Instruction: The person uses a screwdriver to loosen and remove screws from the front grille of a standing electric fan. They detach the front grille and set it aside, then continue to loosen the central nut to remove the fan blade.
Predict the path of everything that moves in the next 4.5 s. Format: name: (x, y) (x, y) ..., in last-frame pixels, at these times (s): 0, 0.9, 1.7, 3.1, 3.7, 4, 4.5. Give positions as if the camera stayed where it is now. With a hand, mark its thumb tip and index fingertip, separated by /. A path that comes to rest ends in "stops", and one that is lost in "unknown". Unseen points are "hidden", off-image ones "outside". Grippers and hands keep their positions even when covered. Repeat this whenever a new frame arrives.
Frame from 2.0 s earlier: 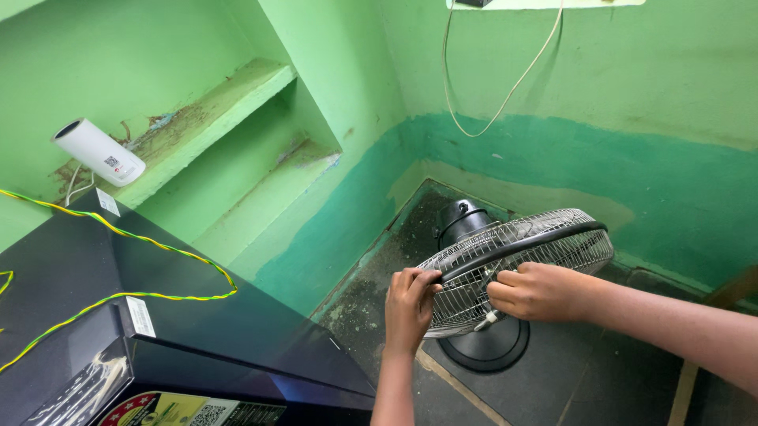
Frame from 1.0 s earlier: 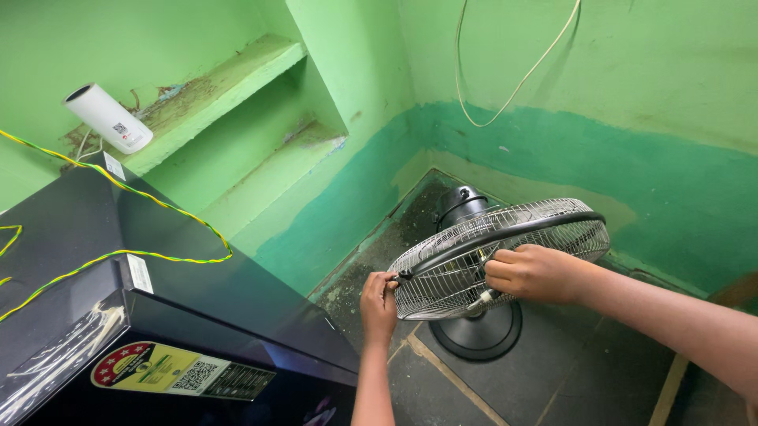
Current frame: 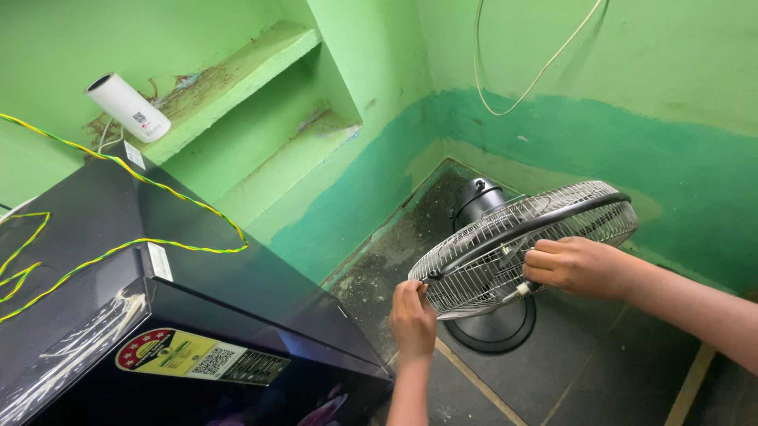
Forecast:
round wire front grille: (528, 265) (526, 264) (542, 277) outside outside outside outside
black-handled screwdriver: (526, 288) (517, 294) (515, 309) hidden hidden hidden hidden
left hand: (426, 286)/(418, 281) (422, 286)/(418, 278) (481, 278)/(460, 285) (617, 295)/(599, 248) (492, 225)/(482, 208) (513, 237)/(486, 209) (452, 231)/(450, 210)
right hand: (548, 280)/(530, 274) (536, 283)/(520, 278) (535, 302)/(524, 294) outside outside outside outside

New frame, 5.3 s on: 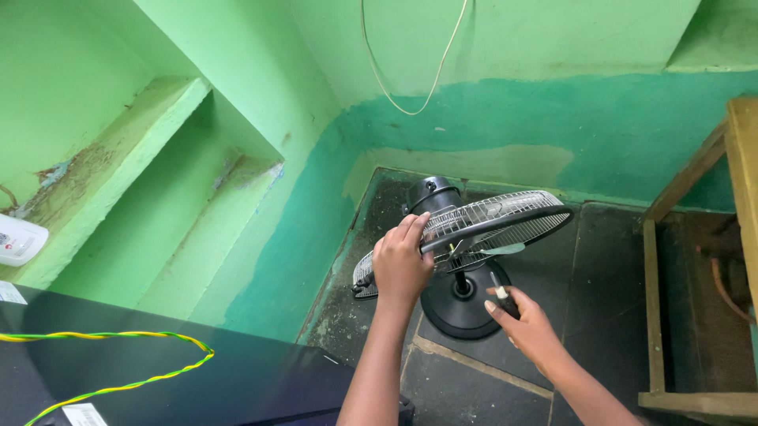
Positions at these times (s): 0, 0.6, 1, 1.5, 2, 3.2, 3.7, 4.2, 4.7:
black-handled screwdriver: (505, 297) (488, 273) (532, 249) (502, 314) (493, 258) (498, 265) (476, 266) (473, 269) (458, 284)
left hand: (431, 242)/(425, 213) (466, 247)/(432, 210) (461, 237)/(434, 208) (451, 228)/(433, 208) (447, 226)/(431, 208) (450, 230)/(431, 210) (449, 228)/(430, 211) (445, 246)/(433, 207) (457, 248)/(430, 208)
right hand: (487, 306)/(489, 298) (499, 282)/(474, 247) (537, 257)/(523, 215) (501, 325)/(495, 286) (488, 265)/(491, 243) (490, 269)/(494, 258) (476, 271)/(472, 265) (467, 274)/(471, 249) (454, 293)/(453, 254)

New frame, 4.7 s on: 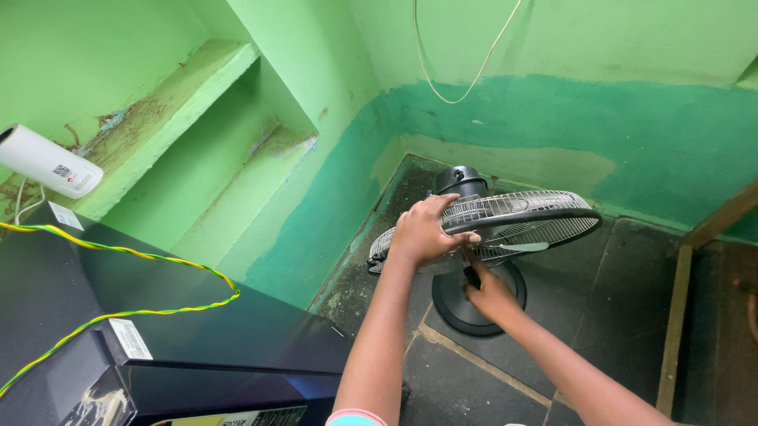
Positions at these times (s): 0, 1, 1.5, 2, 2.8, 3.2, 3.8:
black-handled screwdriver: (470, 273) (490, 242) (481, 235) hidden hidden hidden (545, 365)
left hand: (475, 238)/(455, 195) (444, 231)/(456, 194) (456, 221)/(455, 194) (457, 222)/(454, 195) (459, 222)/(456, 195) stops
right hand: (464, 284)/(469, 246) (508, 248)/(489, 238) (484, 239)/(481, 230) (485, 257)/(472, 251) (492, 236)/(478, 228) (494, 240)/(494, 230) (494, 237)/(500, 236)

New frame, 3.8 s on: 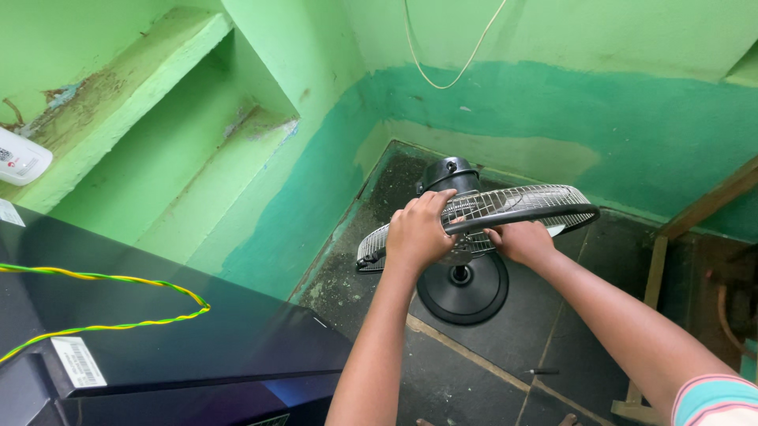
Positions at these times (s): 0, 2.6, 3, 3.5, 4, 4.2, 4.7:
black pedestal fan: (459, 217) (331, 166) (405, 229) (410, 225) (429, 222) stops
black-handled screwdriver: (544, 372) (492, 346) (441, 254) (443, 245) (461, 237) (456, 241) (436, 237)
grey metal fan blade: (465, 243) (343, 215) (343, 215) (416, 256) (430, 256) stops
left hand: (461, 221)/(450, 191) (232, 178)/(202, 106) (398, 233)/(381, 195) (408, 225)/(395, 189) (414, 227)/(408, 190) stops
right hand: (487, 232)/(492, 231) (487, 361)/(484, 329) (451, 258)/(444, 239) (455, 241)/(448, 231) (459, 232)/(465, 231) (459, 232)/(463, 229) (454, 229)/(446, 216)

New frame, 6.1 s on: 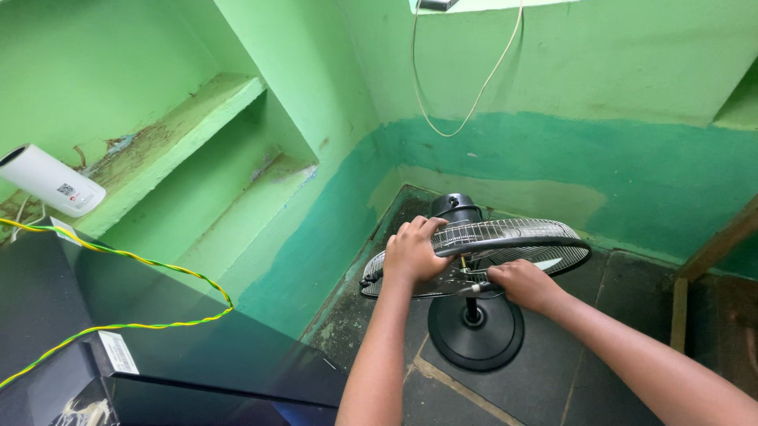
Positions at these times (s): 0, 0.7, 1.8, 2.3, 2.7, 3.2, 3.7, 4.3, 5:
black-handled screwdriver: (481, 286) (491, 253) (474, 264) (485, 272) (488, 274) (498, 257) (487, 265) stops
right hand: (504, 283)/(496, 276) (491, 260)/(500, 250) (487, 263)/(472, 258) (500, 285)/(492, 271) (509, 282)/(498, 273) (497, 269)/(513, 257) (487, 265)/(496, 265) (490, 257)/(494, 267) (485, 256)/(496, 252)

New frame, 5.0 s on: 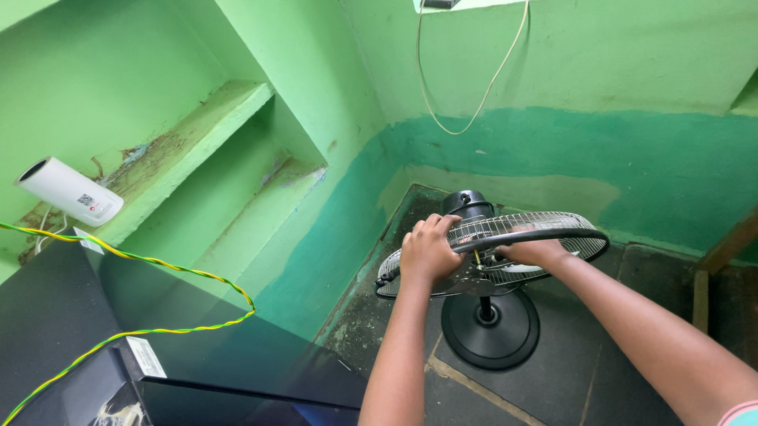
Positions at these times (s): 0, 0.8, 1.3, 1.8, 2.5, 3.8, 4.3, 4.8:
black-handled screwdriver: (497, 259) (500, 258) (485, 258) (490, 270) (496, 285) hidden hidden outside
right hand: (494, 249)/(504, 245) (502, 247)/(512, 255) (489, 254)/(479, 247) (495, 253)/(481, 243) (511, 277)/(497, 270) unknown

